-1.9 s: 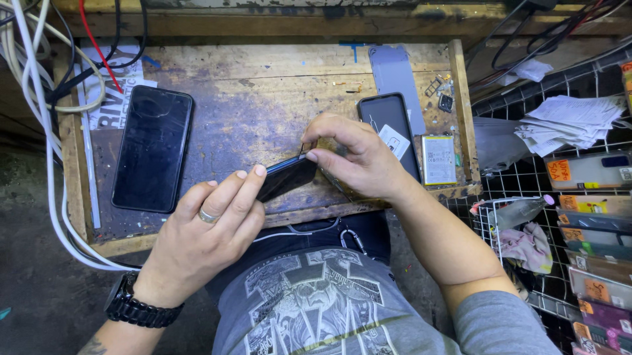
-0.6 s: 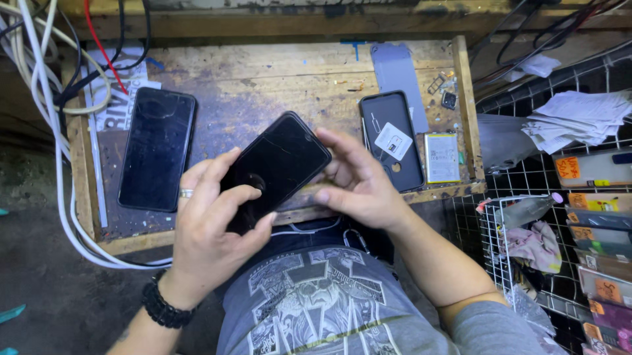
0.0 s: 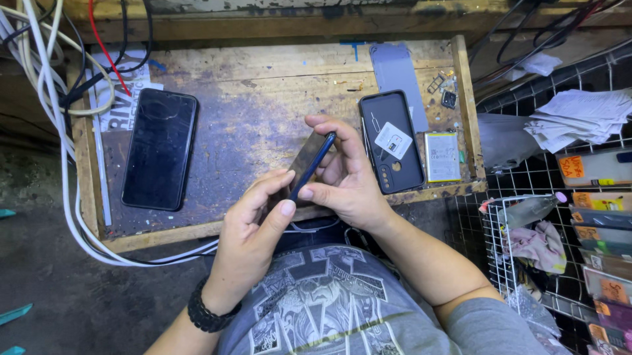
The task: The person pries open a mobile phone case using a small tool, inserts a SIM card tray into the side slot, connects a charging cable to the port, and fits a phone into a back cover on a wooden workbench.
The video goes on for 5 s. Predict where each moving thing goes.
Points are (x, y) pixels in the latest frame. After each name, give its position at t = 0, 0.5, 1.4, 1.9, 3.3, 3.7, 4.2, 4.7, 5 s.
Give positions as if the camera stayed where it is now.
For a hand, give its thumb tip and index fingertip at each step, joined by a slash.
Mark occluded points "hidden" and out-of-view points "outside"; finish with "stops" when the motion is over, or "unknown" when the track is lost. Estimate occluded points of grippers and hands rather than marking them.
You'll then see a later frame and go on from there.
black smartphone with blue edges: (307, 168) (306, 175) (308, 182) (300, 190) (216, 161) (241, 155) (255, 163) (259, 167) (241, 158)
white charging cable: (183, 258) (183, 258) (183, 258) (183, 258) (254, 249) (270, 250) (275, 234) (280, 235) (262, 241)
left hand: (289, 206)/(292, 178) (288, 214)/(293, 179) (293, 217)/(296, 185) (297, 221)/(295, 187) (206, 167)/(219, 138) (227, 167)/(227, 138) (236, 165)/(244, 151) (244, 166)/(247, 149) (230, 164)/(216, 142)
right hand: (306, 194)/(320, 131) (311, 189)/(315, 146) (310, 208)/(321, 144) (311, 214)/(320, 150) (319, 239)/(313, 231) (353, 246)/(349, 236) (317, 210)/(303, 195) (308, 221)/(308, 206) (295, 250)/(289, 236)

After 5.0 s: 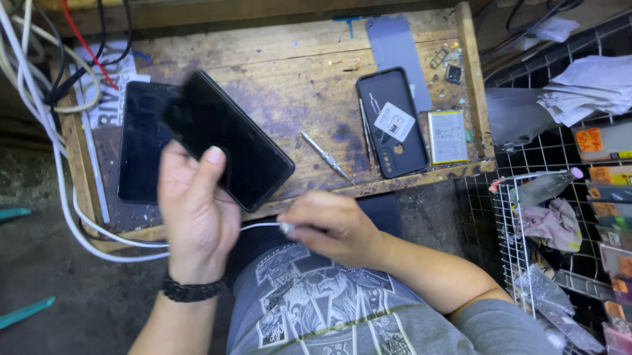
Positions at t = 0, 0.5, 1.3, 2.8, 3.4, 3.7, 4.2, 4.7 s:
black smartphone with blue edges: (228, 140) (41, 189) (124, 179) (245, 160) (219, 150) (157, 147) (21, 219) (184, 202)
white charging cable: (255, 226) (187, 231) (217, 237) (259, 263) (253, 261) (212, 251) (168, 260) (198, 266)
left hand: (216, 147)/(200, 123) (55, 204)/(26, 191) (141, 203)/(86, 172) (222, 165)/(232, 162) (209, 158)/(200, 139) (162, 170)/(125, 145) (56, 243)/(1, 243) (184, 212)/(155, 173)
right hand: (291, 234)/(283, 220) (298, 241)/(288, 216) (301, 202)/(294, 193) (297, 210)/(290, 187) (292, 203)/(286, 186) (283, 287)/(266, 280) (282, 247)/(286, 235) (318, 240)/(311, 221)

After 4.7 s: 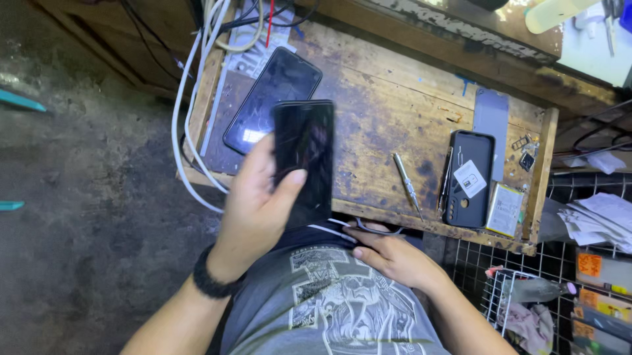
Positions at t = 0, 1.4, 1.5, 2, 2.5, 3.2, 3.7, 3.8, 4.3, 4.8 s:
black smartphone with blue edges: (302, 163) (346, 183) stops
white charging cable: (318, 227) (265, 244) (264, 246) (259, 246) (263, 242) stops
white charging cable with orange-tipped plug: hidden hidden hidden (184, 136) (184, 108) (203, 81) (194, 80) (192, 80) (158, 81) (156, 86)
left hand: (304, 172)/(294, 125) (183, 165)/(195, 152) (182, 163)/(191, 148) (169, 144)/(188, 124) (176, 111)/(164, 93) (205, 91)/(197, 86) (193, 86)/(193, 88) (191, 86)/(192, 87) (159, 89)/(163, 82) (158, 93)/(163, 87)
right hand: (356, 251)/(350, 231) (348, 304)/(338, 289) (347, 302)/(336, 288) (338, 304)/(328, 291) (341, 303)/(326, 289) stops

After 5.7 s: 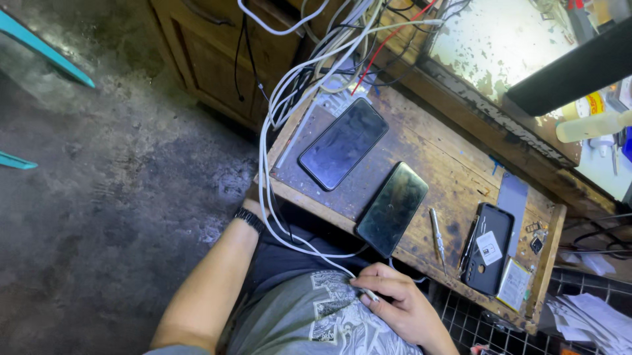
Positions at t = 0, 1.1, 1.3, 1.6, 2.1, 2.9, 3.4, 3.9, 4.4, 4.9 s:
white charging cable: (301, 241) (299, 245) (300, 245) (300, 240) (310, 227) stops
white charging cable with orange-tipped plug: (265, 138) (270, 141) (266, 135) (265, 127) (374, 52) outside (304, 36) (301, 42) (301, 47) (363, 48)
left hand: (286, 171)/(291, 159) (229, 282)/(224, 279) (236, 249)/(227, 247) (242, 116)/(241, 110) (373, 62)/(374, 52) outside outside outside outside (467, 3)/outside
right hand: (364, 300)/(353, 285) (361, 291)/(354, 275) (361, 289)/(353, 273) (367, 304)/(355, 281) (452, 143)/(444, 129) (455, 137)/(455, 120) (444, 148)/(442, 133) (441, 156)/(440, 141) (436, 163)/(434, 144) (434, 166)/(431, 146)

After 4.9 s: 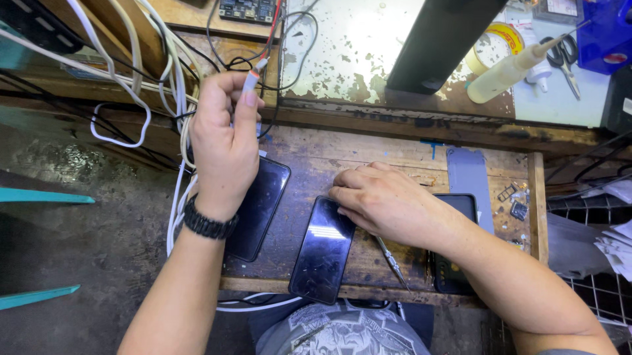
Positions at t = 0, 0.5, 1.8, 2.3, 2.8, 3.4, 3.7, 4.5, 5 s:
black smartphone with blue edges: (323, 249) (324, 248) (352, 252) (356, 254) (359, 251) (353, 242) (354, 233) (337, 236) (339, 237)
white charging cable with orange-tipped plug: (180, 187) (183, 222) (187, 292) (187, 282) (187, 270) (197, 242) (209, 228) stops
left hand: (253, 88)/(251, 79) (286, 219)/(288, 206) (310, 292)/(311, 277) (307, 295)/(309, 277) (315, 282)/(316, 266) (327, 241)/(335, 223) (322, 247)/(328, 231) (345, 273)/(316, 214) (346, 273)/(312, 216)
right hand: (342, 216)/(333, 196) (347, 243)/(300, 233) (362, 274)/(354, 215) (371, 268)/(367, 218) (375, 265)/(366, 219) (382, 248)/(366, 212) (390, 197)/(375, 182) (376, 235)/(359, 195) (363, 244)/(359, 180)

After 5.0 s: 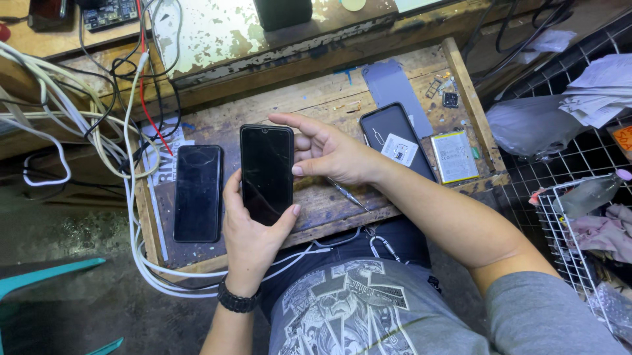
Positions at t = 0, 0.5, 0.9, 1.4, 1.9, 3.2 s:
black smartphone with blue edges: (268, 174) (272, 179) (273, 180) (270, 179) (267, 177) (208, 186)
left hand: (297, 206)/(241, 168) (250, 197)/(247, 173) (244, 197)/(250, 180) (241, 195)/(245, 178) (291, 202)/(233, 160) (289, 255)/(247, 208)
right hand: (296, 172)/(270, 119) (300, 168)/(276, 122) (298, 168)/(275, 124) (298, 170)/(275, 126) (294, 175)/(271, 127) (330, 186)/(331, 166)

